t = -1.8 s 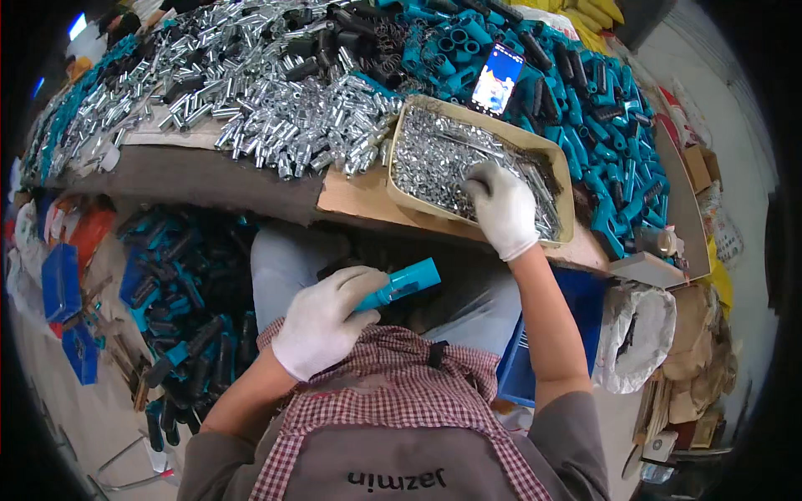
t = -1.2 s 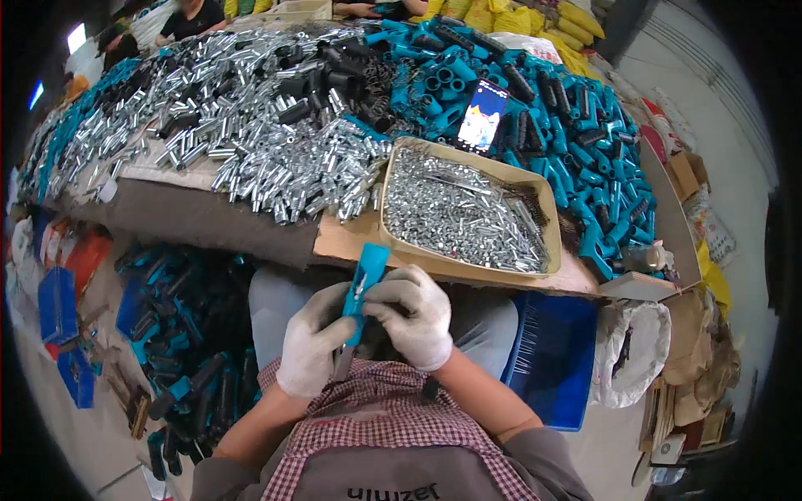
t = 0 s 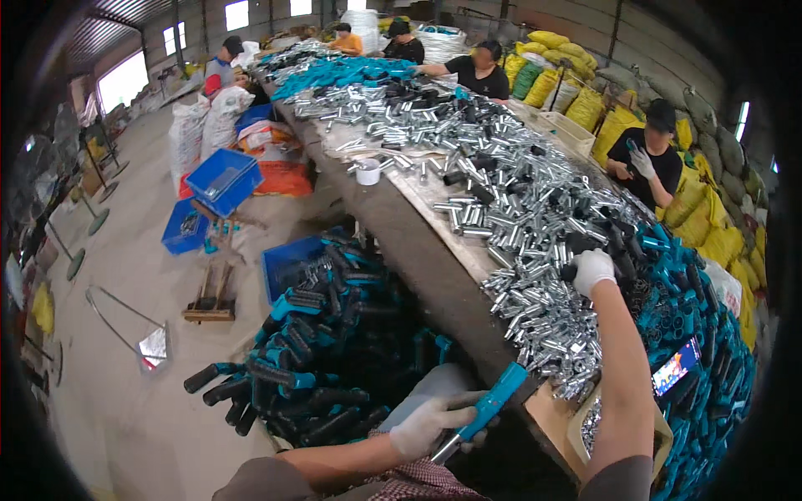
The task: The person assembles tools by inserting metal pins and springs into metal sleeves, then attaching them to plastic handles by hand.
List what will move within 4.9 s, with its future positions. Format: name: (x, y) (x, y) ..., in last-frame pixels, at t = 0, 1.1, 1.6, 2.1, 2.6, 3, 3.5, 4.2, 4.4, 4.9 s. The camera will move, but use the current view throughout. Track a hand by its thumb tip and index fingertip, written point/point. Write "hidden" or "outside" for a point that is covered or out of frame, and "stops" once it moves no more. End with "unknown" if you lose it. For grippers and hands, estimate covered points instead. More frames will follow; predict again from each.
teal tube housing with metal core: (490, 405) (524, 492) (525, 496) (507, 483) (504, 468) (512, 488) (507, 493) (485, 483) (473, 482) (453, 495)
black grip sleeve: (570, 271) (572, 473) (576, 480) (524, 481) (521, 463) (521, 488) (523, 493) (509, 486) (495, 491) outside
teal pistol-grip handle: outside outside outside outside outside outside (656, 489) outside outside outside
long dark coil spring: hidden hidden hidden hidden (586, 455) (571, 473) (552, 492) (540, 487) hidden hidden
left hand: (476, 408)/(494, 396) (508, 500)/(515, 487) outside/(512, 487) (512, 500)/(524, 470) (505, 484)/(520, 454) outside/(528, 473) outside/(532, 476) outside/(516, 467) (475, 500)/(504, 468) outside/(472, 500)
right hand: (583, 278)/(579, 271) (588, 488)/(592, 447) (578, 477)/(597, 459) (578, 466)/(585, 451) (585, 469)/(586, 456) outside/(563, 476) outside/(673, 483) outside/(577, 486) outside/(537, 496) outside

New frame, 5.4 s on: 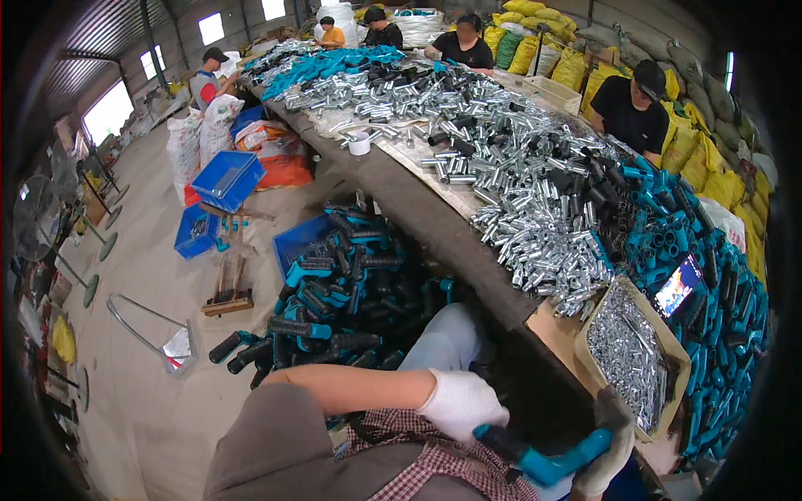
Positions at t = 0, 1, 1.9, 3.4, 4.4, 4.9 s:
teal tube housing with metal core: (482, 433) (484, 419) (496, 387) (517, 465) (523, 437) (525, 435)
black grip sleeve: (505, 443) (505, 427) (499, 429) hidden hidden hidden
teal pistol-grip handle: (558, 465) (564, 448) (509, 471) hidden (568, 474) (569, 472)
left hand: (469, 445)/(490, 423) (487, 431)/(506, 410) (509, 407)/(518, 402) (496, 463)/(535, 445) (501, 405)/(507, 389) (508, 432)/(521, 415)
right hand: (631, 424)/(617, 395) (620, 432)/(613, 406) (506, 428)/(490, 430) (521, 461)/(501, 442) (517, 442)/(523, 428) (515, 444)/(520, 428)

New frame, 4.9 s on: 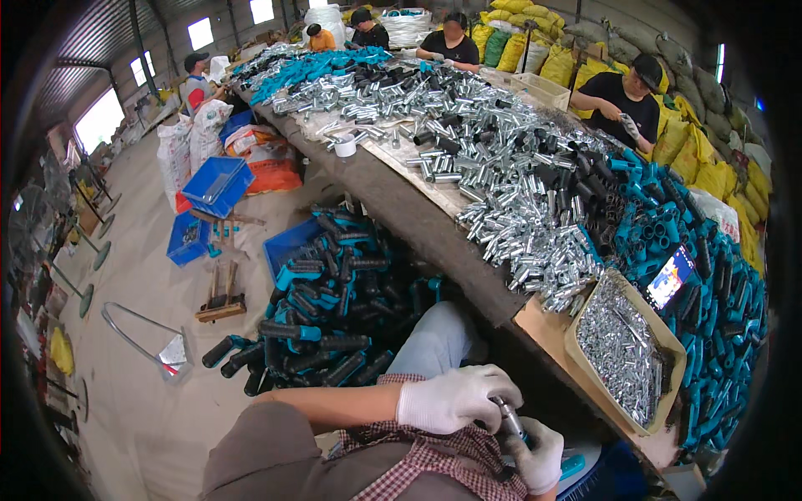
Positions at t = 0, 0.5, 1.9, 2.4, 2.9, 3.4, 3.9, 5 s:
teal tube housing with metal core: (518, 432) (518, 431) (482, 420) (480, 407) (477, 391) (473, 370) (299, 288) hidden
black grip sleeve: hidden hidden (500, 431) (497, 416) (492, 397) (486, 372) (315, 288) hidden
teal pistol-grip handle: (564, 468) (570, 466) hidden hidden hidden (503, 380) (337, 293) hidden
left hand: (498, 429)/(512, 411) (500, 411)/(503, 396) (483, 427)/(494, 408) (493, 430)/(493, 410) (490, 424)/(488, 414) (480, 392)/(486, 365) (306, 302)/(314, 281) (549, 226)/(548, 219)
right hand: (509, 441)/(513, 425) (510, 440)/(518, 425) (502, 332)/(492, 333) (503, 391)/(496, 393) (503, 396)/(504, 390) (512, 427)/(513, 412) (511, 416)/(512, 407) (497, 289)/(477, 277)

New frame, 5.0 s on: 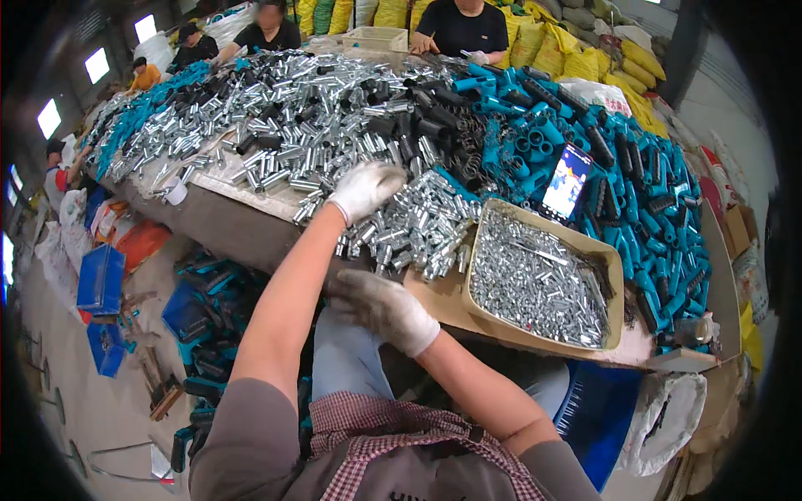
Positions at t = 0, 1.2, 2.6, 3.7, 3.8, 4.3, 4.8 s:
slotted metal sleeve: hidden hidden (356, 133) (441, 389) (439, 388) (453, 399) (437, 374)
short dark coil spring: hidden hidden hidden (464, 370) (484, 354) (475, 375) (467, 396)
metal plunger rod: hidden hidden hidden (517, 371) (537, 367) (477, 373) hidden
left hand: (401, 183)/(399, 174) (287, 138)/(286, 142) (375, 155)/(380, 150) (457, 399)/(454, 373) (451, 406)/(449, 377) (467, 433)/(461, 395) (428, 355)/(413, 301)
right hand: (362, 283)/(338, 277) (374, 261)/(344, 254) (400, 277)/(379, 258) (515, 377)/(486, 361) (534, 374)/(505, 352) (482, 397)/(474, 370) (482, 389)/(473, 373)

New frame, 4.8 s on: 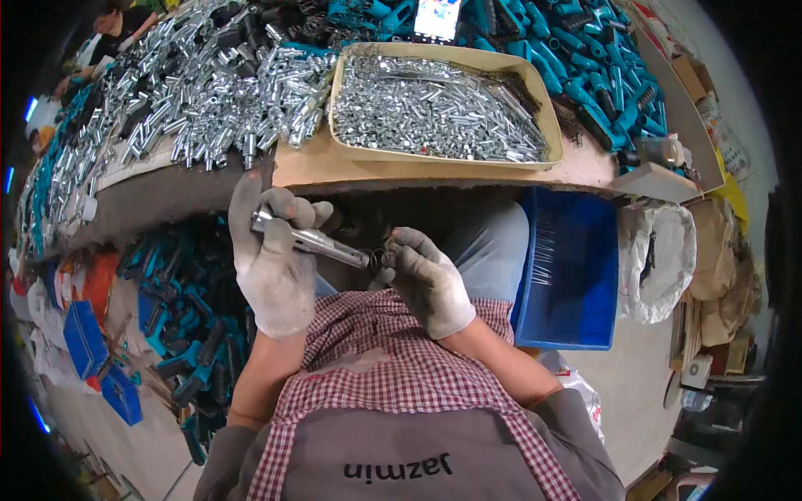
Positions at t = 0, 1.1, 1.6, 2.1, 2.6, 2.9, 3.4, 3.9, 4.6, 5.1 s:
slotted metal sleeve: (313, 240) (366, 266) (375, 256) (387, 246) (315, 251) (322, 262) (347, 299) (354, 301) (365, 289) (362, 289)
short dark coil spring: (377, 259) (386, 251) (396, 236) (412, 216) (339, 213) (354, 223) (395, 276) hidden hidden hidden
metal plunger rod: hidden hidden hidden (460, 255) (370, 282) (375, 275) (417, 268) (403, 277) (403, 269) hidden
left hand: (282, 219)/(259, 169) (349, 274)/(355, 260) (359, 264)/(366, 253) (379, 286)/(372, 239) (301, 280)/(303, 248) (321, 288)/(309, 251) (347, 315)/(343, 284) (349, 321)/(347, 291) (363, 305)/(364, 278) (352, 310)/(349, 289)
right hand: (404, 249)/(392, 234) (533, 278)/(531, 276) (523, 287)/(523, 284) (481, 259)/(477, 236) (379, 294)/(373, 277) (389, 281)/(386, 273) (421, 280)/(419, 261) (418, 256)/(389, 249) (419, 242)/(375, 234) (409, 254)/(383, 259)

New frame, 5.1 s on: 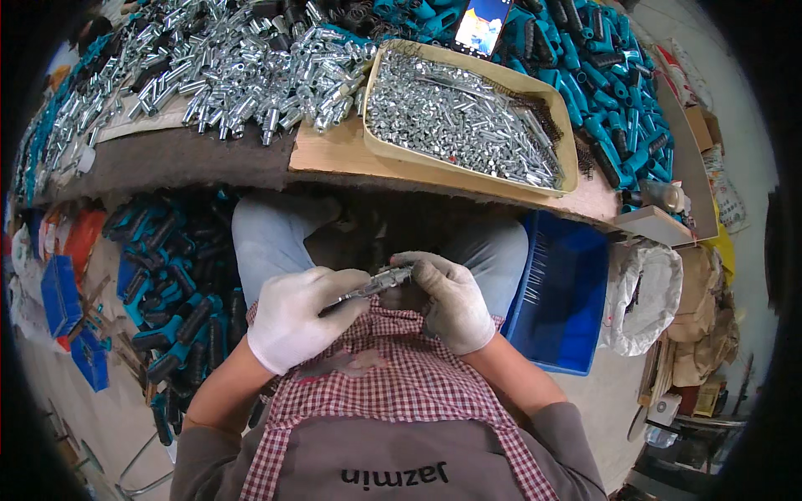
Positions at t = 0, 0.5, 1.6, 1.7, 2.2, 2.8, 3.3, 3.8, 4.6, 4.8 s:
slotted metal sleeve: (370, 287) (366, 290) (356, 290) (352, 290) (361, 286) stops
left hand: (356, 307)/(357, 285) (351, 312)/(347, 297) (351, 303)/(350, 287) (347, 305)/(348, 285) (349, 307)/(352, 288) (337, 314)/(338, 286) (341, 309)/(351, 286) (339, 316)/(344, 291) (336, 310)/(348, 290) (337, 313)/(348, 286)
right hand: (422, 258)/(392, 259) (413, 257)/(384, 266) (407, 259)/(377, 266) (404, 260)/(377, 264) (410, 251)/(382, 257) (420, 257)/(383, 250) (414, 263)/(379, 254) (418, 264)/(389, 255) (413, 260)/(378, 255) (410, 262)/(376, 257)

